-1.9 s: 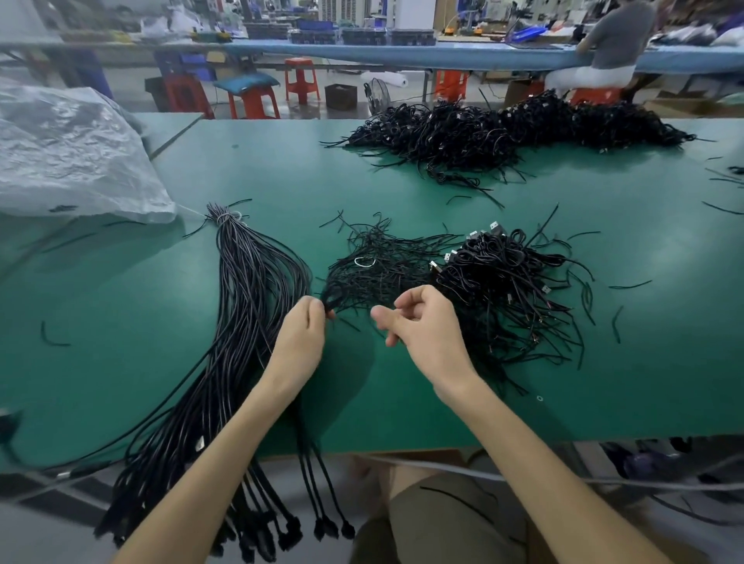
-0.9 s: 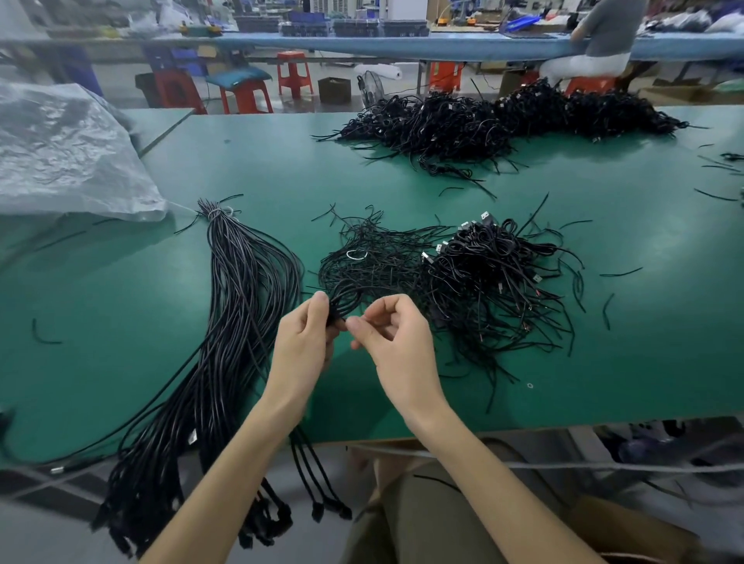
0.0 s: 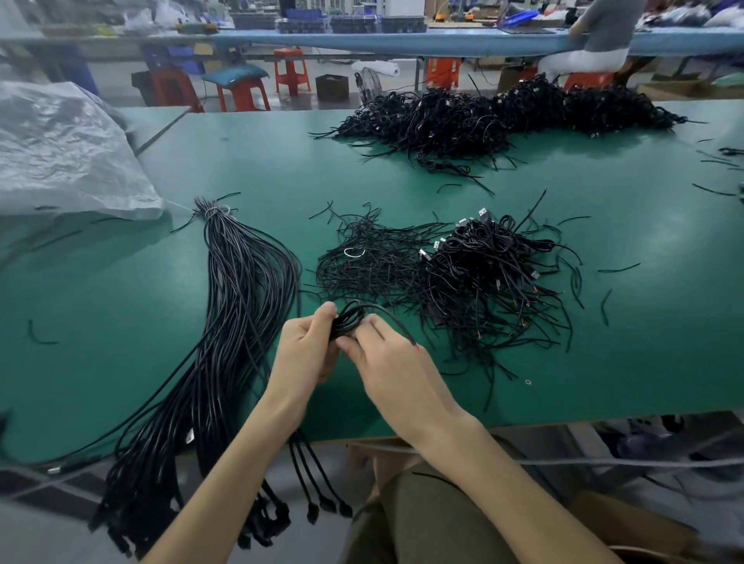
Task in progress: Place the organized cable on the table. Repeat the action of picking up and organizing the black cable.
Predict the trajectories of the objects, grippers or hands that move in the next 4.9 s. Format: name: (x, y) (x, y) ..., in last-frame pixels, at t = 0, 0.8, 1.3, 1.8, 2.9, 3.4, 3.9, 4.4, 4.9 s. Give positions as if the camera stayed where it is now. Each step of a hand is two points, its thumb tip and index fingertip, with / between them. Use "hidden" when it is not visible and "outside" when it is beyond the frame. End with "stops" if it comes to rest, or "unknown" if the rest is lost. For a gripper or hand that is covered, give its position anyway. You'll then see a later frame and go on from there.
black USB cable: (346, 320) (333, 318) (332, 330) (374, 313) (377, 287) (379, 316) (370, 310) (387, 332) (488, 253)
left hand: (329, 302)/(322, 350) (330, 316)/(321, 351) (329, 319)/(318, 362) (354, 324)/(365, 319) (381, 285)/(363, 319) (356, 323)/(397, 261) (377, 284)/(360, 320) (387, 316)/(379, 341) (289, 303)/(261, 306)
right hand: (342, 336)/(349, 339) (340, 342)/(350, 351) (338, 349)/(348, 357) (378, 323)/(390, 339) (397, 313)/(396, 326) (398, 313)/(405, 320) (385, 311)/(397, 325) (393, 348)/(397, 313) (462, 266)/(474, 263)

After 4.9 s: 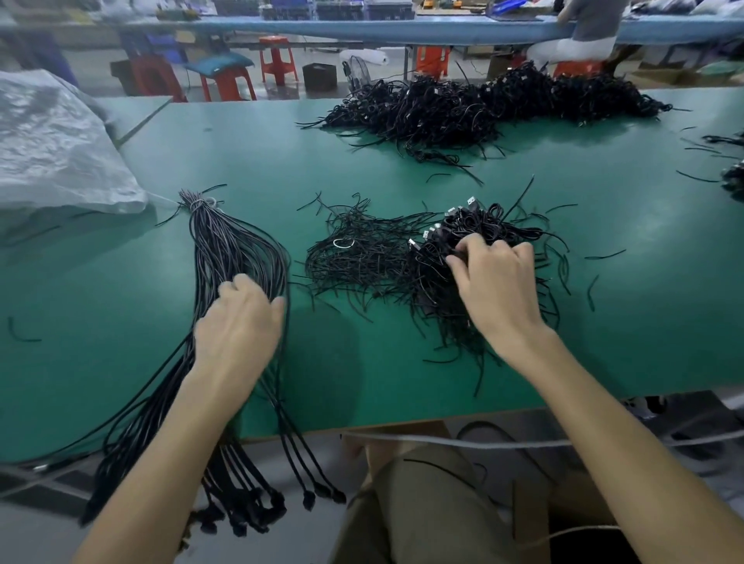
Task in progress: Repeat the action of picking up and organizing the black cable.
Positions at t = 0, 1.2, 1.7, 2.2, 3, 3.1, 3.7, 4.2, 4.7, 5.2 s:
black USB cable: hidden (366, 269) (366, 295) (330, 317) (362, 347) (394, 342) (380, 336) (344, 314) (361, 316) (359, 315)
left hand: (279, 295)/(250, 299) (305, 273)/(325, 248) (335, 288)/(353, 286) (291, 258)/(307, 277) (321, 263)/(321, 309) (386, 325)/(387, 390) (387, 306)/(379, 366) (326, 271)/(375, 263) (368, 289)/(405, 300) (368, 302)/(383, 336)
right hand: (451, 255)/(463, 251) (467, 302)/(449, 287) (395, 305)/(384, 330) (366, 349)/(374, 387) (398, 299)/(431, 352) (412, 272)/(417, 328) (413, 272)/(415, 275) (366, 313)/(379, 308) (350, 333)/(350, 306) (351, 336)/(356, 311)

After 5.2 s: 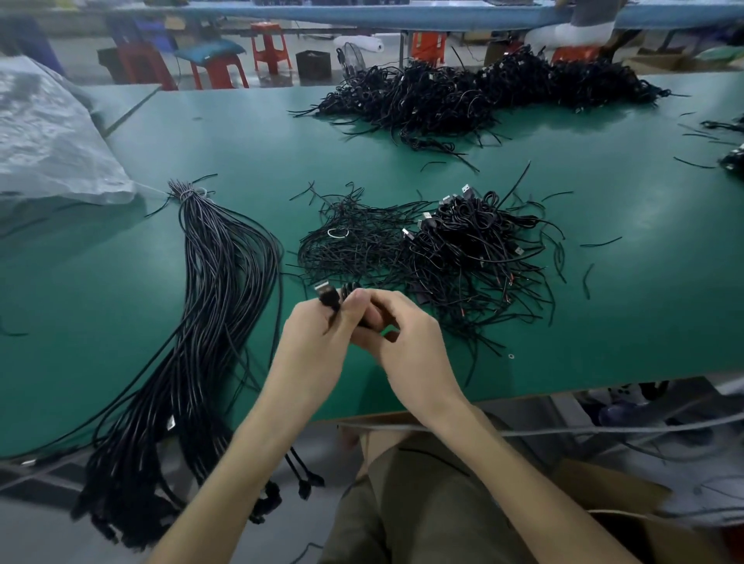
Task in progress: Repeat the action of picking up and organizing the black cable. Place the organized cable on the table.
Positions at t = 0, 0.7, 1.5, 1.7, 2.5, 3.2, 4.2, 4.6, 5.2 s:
black USB cable: (351, 305) (354, 335) (340, 313) (339, 309) (297, 283) (315, 277) (339, 287) (359, 301) (357, 303)
left hand: (359, 292)/(375, 326) (357, 330)/(347, 335) (329, 300)/(314, 329) (333, 296)/(332, 334) (289, 279)/(302, 309) (302, 275)/(317, 300) (332, 274)/(335, 313) (354, 290)/(373, 322) (341, 286)/(353, 333)
right hand: (342, 326)/(347, 300) (391, 339)/(368, 345) (358, 325)/(352, 313) (369, 309)/(346, 302) (365, 257)/(370, 262) (415, 227)/(415, 237) (349, 306)/(358, 293) (336, 325)/(340, 306) (343, 324)/(343, 303)

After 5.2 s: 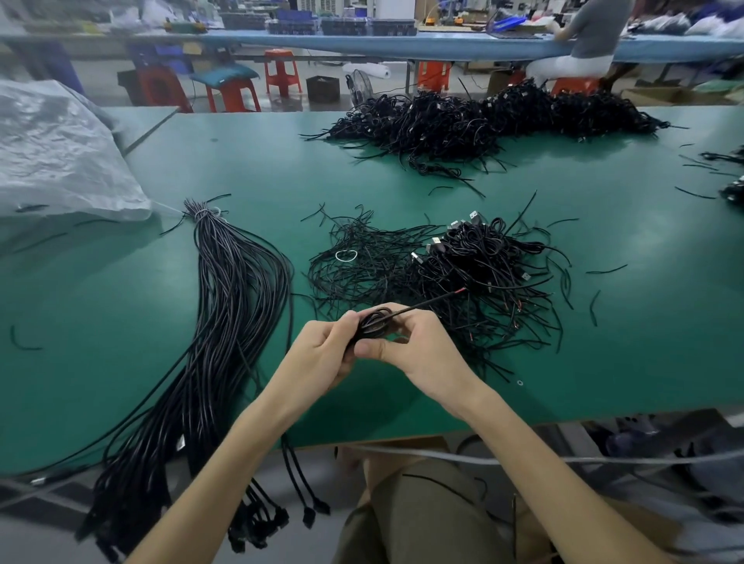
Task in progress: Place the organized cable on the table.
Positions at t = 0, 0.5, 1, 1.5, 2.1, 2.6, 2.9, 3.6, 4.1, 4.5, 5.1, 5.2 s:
black USB cable: (369, 327) (353, 321) (361, 349) (348, 343) (354, 337) (367, 336) (360, 343) (387, 314) (438, 270) stops
black USB cable: hidden hidden hidden hidden hidden hidden hidden hidden hidden hidden (366, 321) (375, 299)
left hand: (353, 309)/(365, 357) (343, 315)/(334, 355) (364, 324)/(369, 347) (358, 342)/(360, 332) (359, 344)/(363, 326) (344, 330)/(363, 327) (366, 340)/(366, 337) (362, 319)/(369, 309) (280, 347)/(250, 355) (297, 341)/(282, 359) (330, 320)/(342, 326) (299, 304)/(322, 291)
right hand: (354, 347)/(354, 326) (358, 330)/(374, 340) (374, 327)/(384, 348) (364, 328)/(367, 354) (366, 339)/(373, 362) (382, 317)/(388, 347) (373, 330)/(381, 354) (395, 295)/(394, 302) (450, 262)/(468, 229) (382, 327)/(374, 288) (416, 315)/(404, 335) (432, 310)/(419, 330)

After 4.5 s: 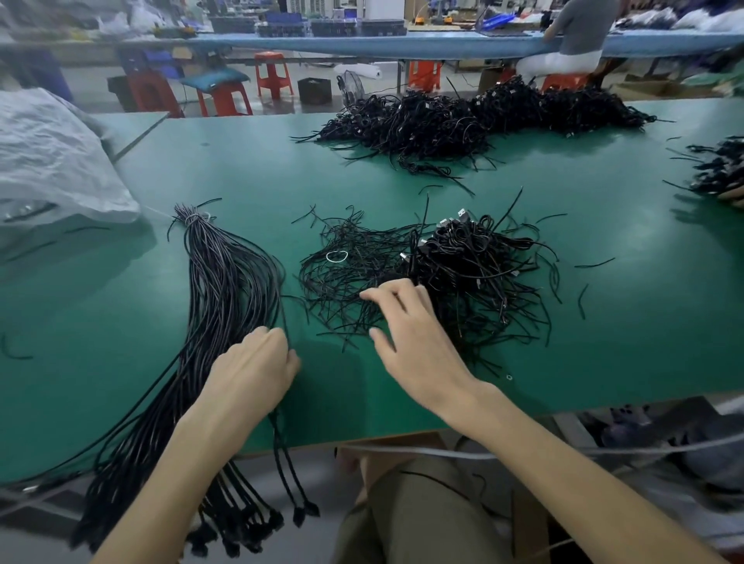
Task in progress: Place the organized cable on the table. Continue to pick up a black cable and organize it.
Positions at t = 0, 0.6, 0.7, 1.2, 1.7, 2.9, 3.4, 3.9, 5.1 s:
black USB cable: hidden (355, 321) (364, 299) (341, 334) (378, 344) (362, 339) (361, 334) (346, 326) (349, 345)
left hand: (288, 343)/(274, 361) (319, 322)/(331, 327) (288, 307)/(310, 293) (255, 287)/(280, 283) (350, 340)/(337, 396) (325, 270)/(333, 320) (353, 293)/(392, 300) (337, 293)/(353, 309) (350, 318)/(365, 342)
right hand: (372, 327)/(363, 288) (405, 314)/(394, 334) (420, 308)/(409, 329) (407, 354)/(398, 370) (417, 319)/(448, 350) (395, 280)/(419, 327) (372, 308)/(371, 342) (337, 343)/(337, 317) (346, 362)/(341, 330)

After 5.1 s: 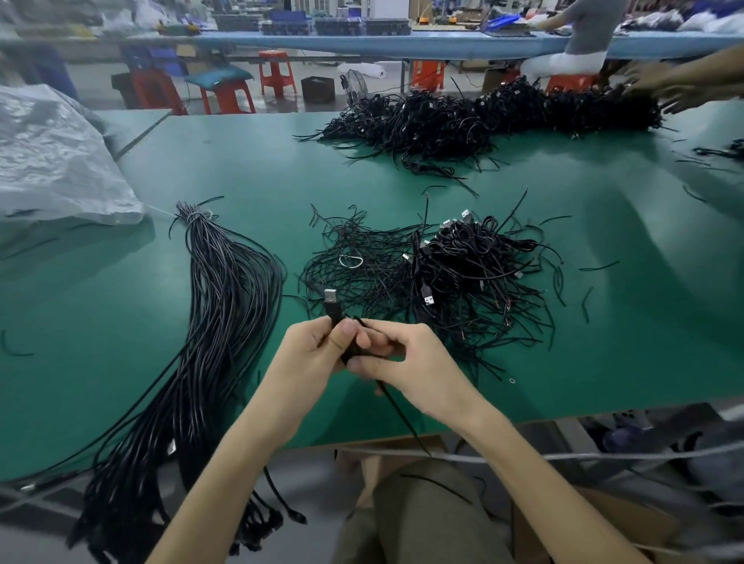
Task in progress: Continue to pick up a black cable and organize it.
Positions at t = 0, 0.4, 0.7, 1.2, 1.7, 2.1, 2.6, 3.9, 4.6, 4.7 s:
black USB cable: (351, 347) (354, 342) (361, 340) (357, 345) (346, 363) (358, 358) (334, 334) (350, 329) (357, 332) (357, 332)
left hand: (352, 320)/(367, 344) (359, 313)/(372, 336) (370, 327)/(382, 344) (368, 369)/(367, 356) (362, 367)/(344, 358) (365, 359)/(346, 382) (322, 327)/(310, 354) (337, 319)/(330, 351) (345, 322)/(332, 362) (341, 320)/(326, 362)
right hand: (347, 364)/(343, 331) (345, 360)/(343, 322) (351, 354)/(344, 324) (357, 373)/(347, 339) (382, 378)/(360, 375) (388, 362)/(373, 376) (369, 310)/(374, 303) (347, 336)/(353, 354) (353, 352)/(363, 364) (351, 354)/(361, 367)

